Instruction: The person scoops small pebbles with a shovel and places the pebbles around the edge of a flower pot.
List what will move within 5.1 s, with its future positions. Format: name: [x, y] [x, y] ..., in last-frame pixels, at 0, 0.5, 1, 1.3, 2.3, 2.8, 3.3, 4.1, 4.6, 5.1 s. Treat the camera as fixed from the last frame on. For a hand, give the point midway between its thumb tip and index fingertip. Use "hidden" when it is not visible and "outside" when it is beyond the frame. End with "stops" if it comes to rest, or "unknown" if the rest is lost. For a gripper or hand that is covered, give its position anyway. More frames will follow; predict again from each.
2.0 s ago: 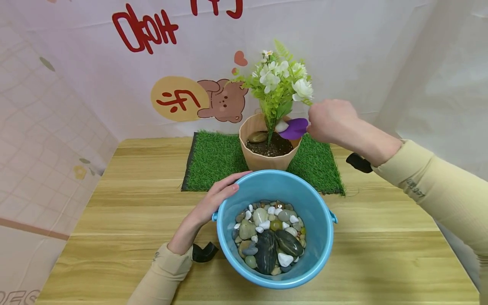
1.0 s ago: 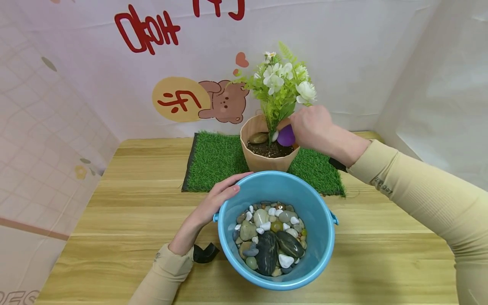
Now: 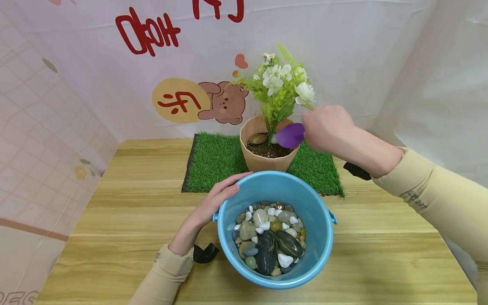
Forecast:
purple shovel: [291, 136] [291, 140] [285, 161] [281, 175] [273, 212] [269, 213] [264, 213] [265, 214] [270, 216] [264, 211]
right hand: [316, 134] [328, 143] [322, 173] [320, 186] [303, 213] [304, 211] [298, 213] [298, 210] [297, 216] [301, 208]

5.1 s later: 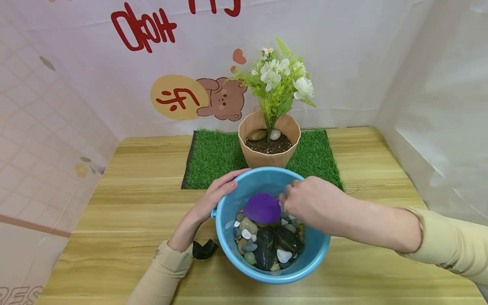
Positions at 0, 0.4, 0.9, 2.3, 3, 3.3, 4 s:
purple shovel: [262, 208] [266, 213] [263, 221] [261, 219] [266, 212] [272, 199] [287, 163]
tan pebble: [249, 226] [249, 226] [245, 229] [242, 223] [244, 214] [250, 199] [265, 159]
right hand: [299, 205] [296, 211] [290, 218] [289, 218] [293, 210] [302, 200] [318, 166]

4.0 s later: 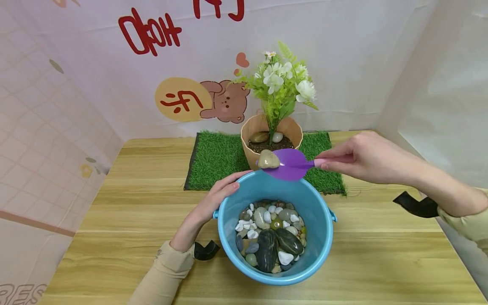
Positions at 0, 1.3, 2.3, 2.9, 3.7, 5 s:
purple shovel: [289, 164] [283, 140] [270, 144] [268, 144] [279, 136] [282, 151]
tan pebble: [268, 160] [264, 137] [253, 142] [252, 145] stops
right hand: [320, 168] [305, 141] [288, 144] [290, 139] [304, 135] [318, 154]

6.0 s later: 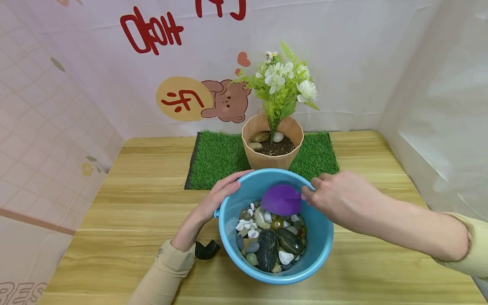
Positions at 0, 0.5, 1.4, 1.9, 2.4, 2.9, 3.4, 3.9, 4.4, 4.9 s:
purple shovel: [282, 200] [284, 201] [270, 201] [277, 207] [272, 211] [265, 215] [265, 216] [263, 218] [263, 216] [269, 210]
large cream oval pebble: [262, 218] [262, 218] [262, 218] [258, 219] [251, 221] [248, 218] [247, 219] [248, 219] [245, 215] [252, 208]
right hand: [315, 201] [318, 203] [298, 211] [303, 199] [294, 208] [290, 216] [289, 216] [288, 218] [285, 215] [296, 209]

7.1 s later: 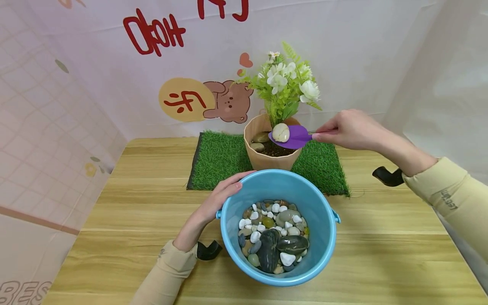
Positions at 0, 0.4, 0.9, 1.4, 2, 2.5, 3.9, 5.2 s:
purple shovel: [294, 136] [290, 139] [286, 135] [290, 134] [295, 140] [289, 169] [277, 204] [274, 212]
large cream oval pebble: [281, 133] [273, 140] [266, 150] stops
right hand: [315, 139] [309, 139] [307, 136] [323, 135] [327, 143] [327, 172] [303, 216] [299, 209]

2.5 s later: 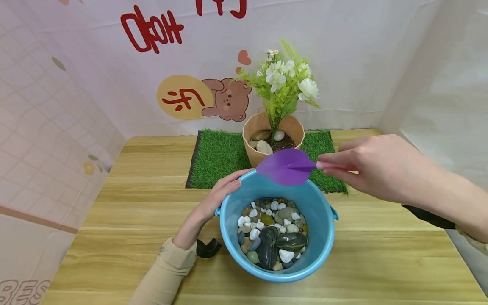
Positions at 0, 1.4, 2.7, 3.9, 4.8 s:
purple shovel: [287, 167] [275, 202] [272, 210] [266, 220] [265, 216]
right hand: [325, 171] [301, 214] [297, 207] [287, 217] [289, 219]

